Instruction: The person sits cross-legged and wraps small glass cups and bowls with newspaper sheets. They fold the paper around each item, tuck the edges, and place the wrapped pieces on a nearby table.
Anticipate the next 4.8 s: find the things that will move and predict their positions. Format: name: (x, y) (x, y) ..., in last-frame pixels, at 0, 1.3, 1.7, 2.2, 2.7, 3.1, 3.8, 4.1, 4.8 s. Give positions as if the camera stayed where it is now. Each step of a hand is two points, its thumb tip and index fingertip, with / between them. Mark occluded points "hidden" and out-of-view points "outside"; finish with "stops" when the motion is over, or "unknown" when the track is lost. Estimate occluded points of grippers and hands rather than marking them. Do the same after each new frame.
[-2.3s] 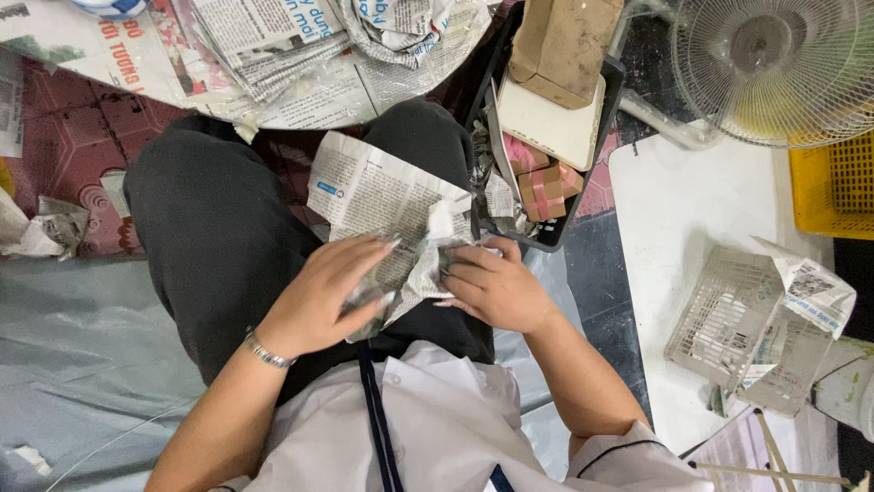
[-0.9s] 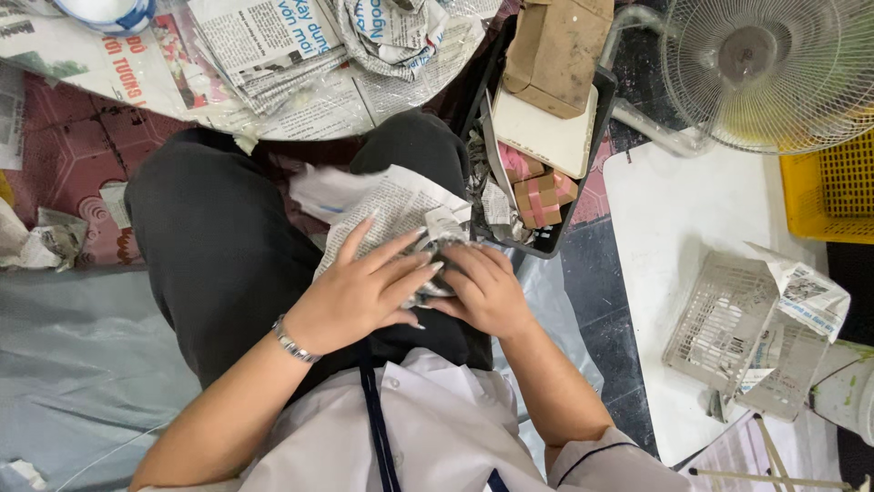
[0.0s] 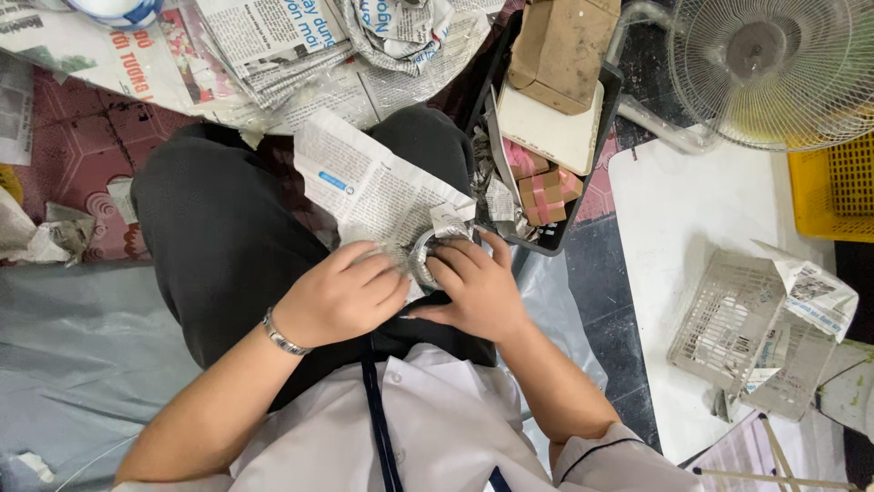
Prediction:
small cup bundled in newspaper: (410, 230) (429, 233) (431, 234) (430, 254) (417, 250) (412, 251) (437, 272) (449, 272) (439, 266)
left hand: (396, 291)/(403, 279) (434, 303)/(432, 264) (440, 302)/(449, 268) (423, 311)/(427, 289) (413, 301)/(417, 267) (400, 223)/(379, 169) (413, 337)/(453, 259) (439, 295)/(450, 278) (425, 274)/(460, 232)
right hand: (412, 316)/(431, 261) (432, 294)/(482, 272) (473, 230)/(468, 210) (461, 273)/(447, 237) (448, 255)/(442, 221) (446, 261)/(436, 231) (445, 263)/(456, 242) (443, 273)/(473, 230) (424, 321)/(442, 295)

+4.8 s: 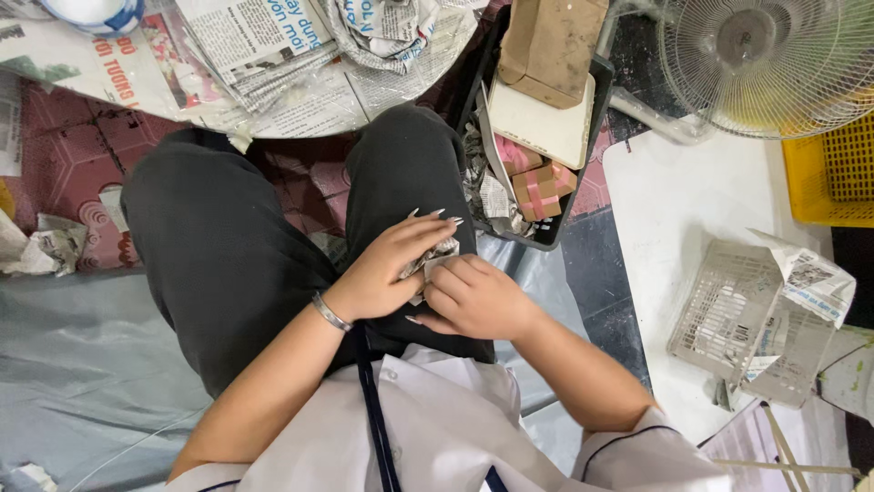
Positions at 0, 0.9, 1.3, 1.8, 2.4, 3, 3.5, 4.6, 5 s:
small cup bundled in newspaper: (433, 262) (407, 281) (409, 258) (423, 254) (413, 228) (399, 83) outside stops
newspaper sheet with blue headlines: (257, 30) (257, 30) (257, 30) (257, 30) (257, 30) (257, 30) (257, 30) (251, 37) (316, 113)
left hand: (419, 271)/(454, 228) (411, 227)/(435, 230) (344, 210)/(400, 182) (441, 271)/(434, 240) (411, 241)/(418, 220) (315, 188)/(289, 134) (290, 153)/(295, 127) (233, 89)/(244, 103) (271, 120)/(231, 80)
right hand: (420, 318)/(437, 291) (396, 304)/(406, 264) (399, 288)/(395, 236) (463, 227)/(428, 208) (450, 207)/(403, 195) (428, 71)/(429, 45) (347, 29)/outside (348, 116)/(353, 68) (360, 135)/(355, 123)

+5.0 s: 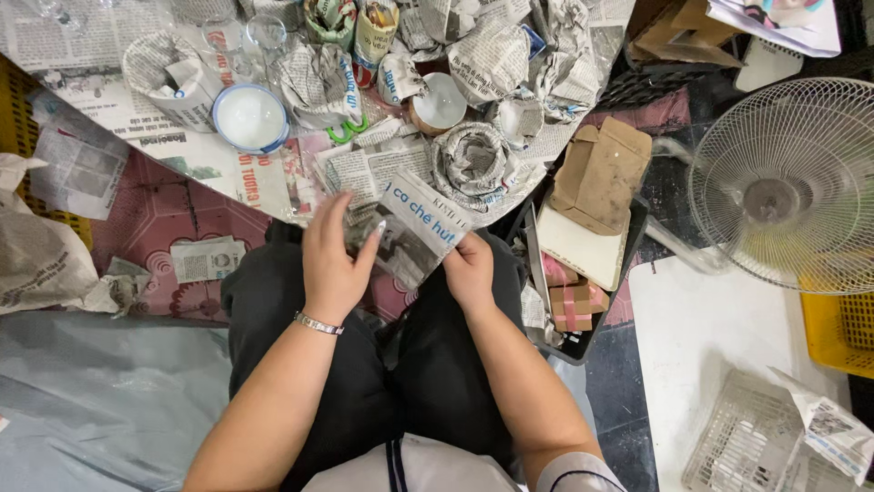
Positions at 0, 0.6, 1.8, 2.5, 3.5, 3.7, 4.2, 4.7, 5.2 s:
newspaper sheet with blue headlines: (412, 230) (428, 243) (510, 318) (486, 345) (430, 323) (434, 323) (439, 342) (440, 332) (485, 275)
clear stemmed glass: (265, 42) (265, 42) (265, 42) (265, 42) (265, 42) (270, 38) (283, 28) (284, 22) (295, 204)
left hand: (379, 234)/(354, 199) (367, 238)/(366, 229) (501, 394)/(515, 341) (495, 398)/(519, 331) (514, 403)/(537, 329) (524, 388)/(541, 339) (523, 389)/(538, 347) (524, 395)/(540, 343) (519, 399)/(539, 339)
right hand: (436, 242)/(433, 230) (478, 237)/(464, 260) (557, 256)/(561, 260) (357, 190)/(350, 160) (275, 117)/(257, 76) (291, 95)/(276, 14) (306, 63)/(278, 23) (304, 60)/(276, 15) (354, 235)/(361, 185)

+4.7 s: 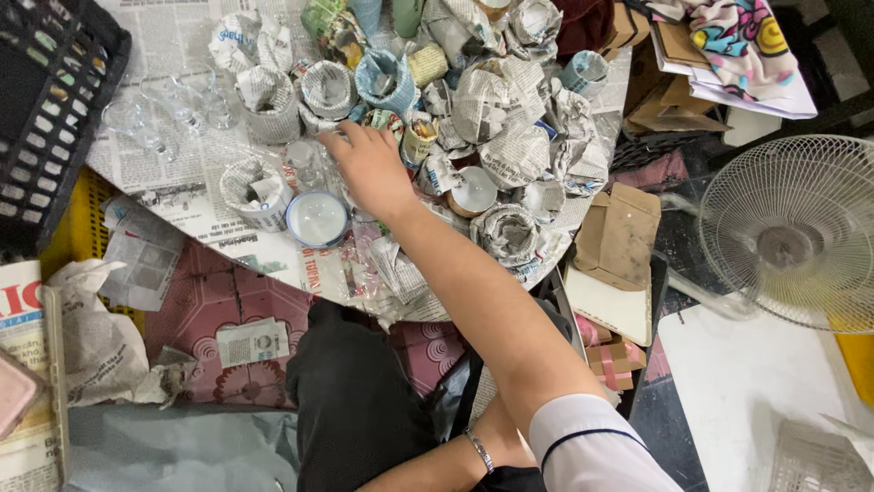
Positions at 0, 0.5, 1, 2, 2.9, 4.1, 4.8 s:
newspaper sheet with blue headlines: (483, 394) (517, 333) (507, 363) (527, 374) (533, 379) (556, 381) (536, 381)
clear stemmed glass: (336, 145) (372, 295) (516, 429) hidden (521, 426) hidden hidden
left hand: (573, 451)/(580, 396) (568, 456)/(577, 391) (541, 435)/(541, 376) (515, 427)/(509, 390) (513, 437)/(515, 403) (545, 413)/(548, 393) (536, 398)/(533, 361)
right hand: (344, 166)/(322, 136) (408, 313)/(409, 268) (536, 439)/(536, 410) (579, 405)/(587, 374) (575, 438)/(584, 447) (566, 409)/(582, 375) (548, 410)/(542, 392)

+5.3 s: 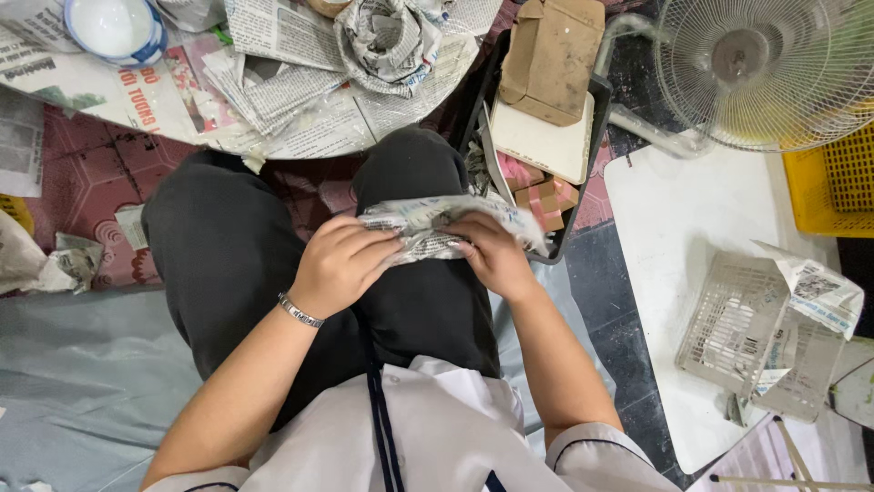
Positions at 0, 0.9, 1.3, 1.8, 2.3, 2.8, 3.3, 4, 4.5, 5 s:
newspaper sheet with blue headlines: (437, 225) (448, 229) (445, 223) (442, 222) (437, 260) (442, 241) (451, 238) (447, 234) (440, 257) (414, 241)
left hand: (391, 260)/(394, 246) (437, 270)/(446, 239) (441, 269)/(438, 251) (431, 287)/(445, 244) (443, 294)/(440, 262) (427, 291)/(435, 256) (429, 286)/(431, 241) (437, 280)/(435, 213) (411, 238)/(418, 221) (413, 264)/(411, 239)
right hand: (458, 247)/(452, 229) (473, 237)/(468, 223) (451, 287)/(468, 256) (454, 258)/(462, 235) (453, 282)/(451, 253) (458, 279)/(461, 247) (447, 266)/(451, 236) (452, 252)/(452, 220) (455, 223)/(451, 235) (481, 265)/(504, 245)

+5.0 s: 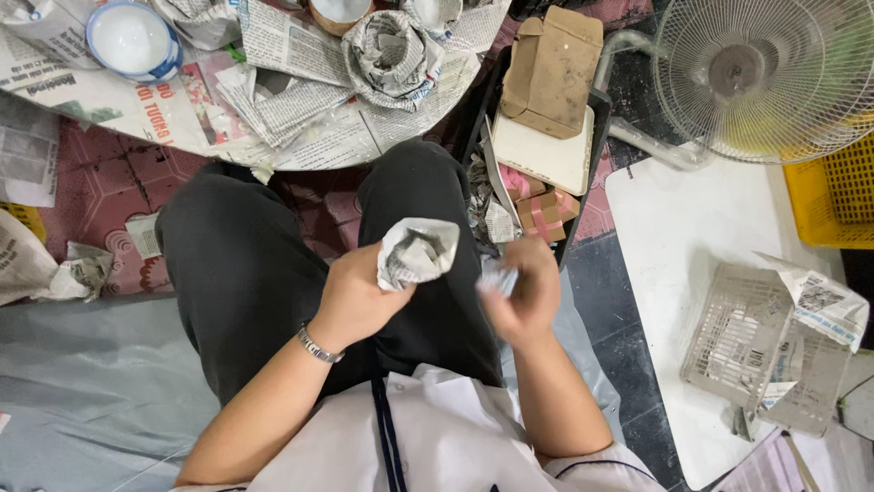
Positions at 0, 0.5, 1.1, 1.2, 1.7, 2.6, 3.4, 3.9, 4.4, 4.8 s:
newspaper sheet with blue headlines: (414, 254) (411, 290) (430, 332) (438, 348) (423, 342) (418, 314) (419, 277) (474, 244) (439, 269) hidden
left hand: (414, 277)/(411, 253) (436, 347)/(441, 318) (429, 386)/(448, 366) (431, 404)/(451, 390) (425, 375)/(442, 356) (417, 324)/(418, 307) (431, 278)/(422, 277) (481, 309)/(418, 223) (461, 277)/(461, 252) (460, 266)/(472, 255)
right hand: (479, 277)/(502, 257) (426, 340)/(442, 311) (461, 338)/(461, 255) (462, 347)/(416, 304) (460, 335)/(420, 333) (417, 320)/(398, 287) (437, 330)/(434, 243) (438, 262)/(438, 226) (411, 265)/(405, 235) (407, 256)/(402, 226)

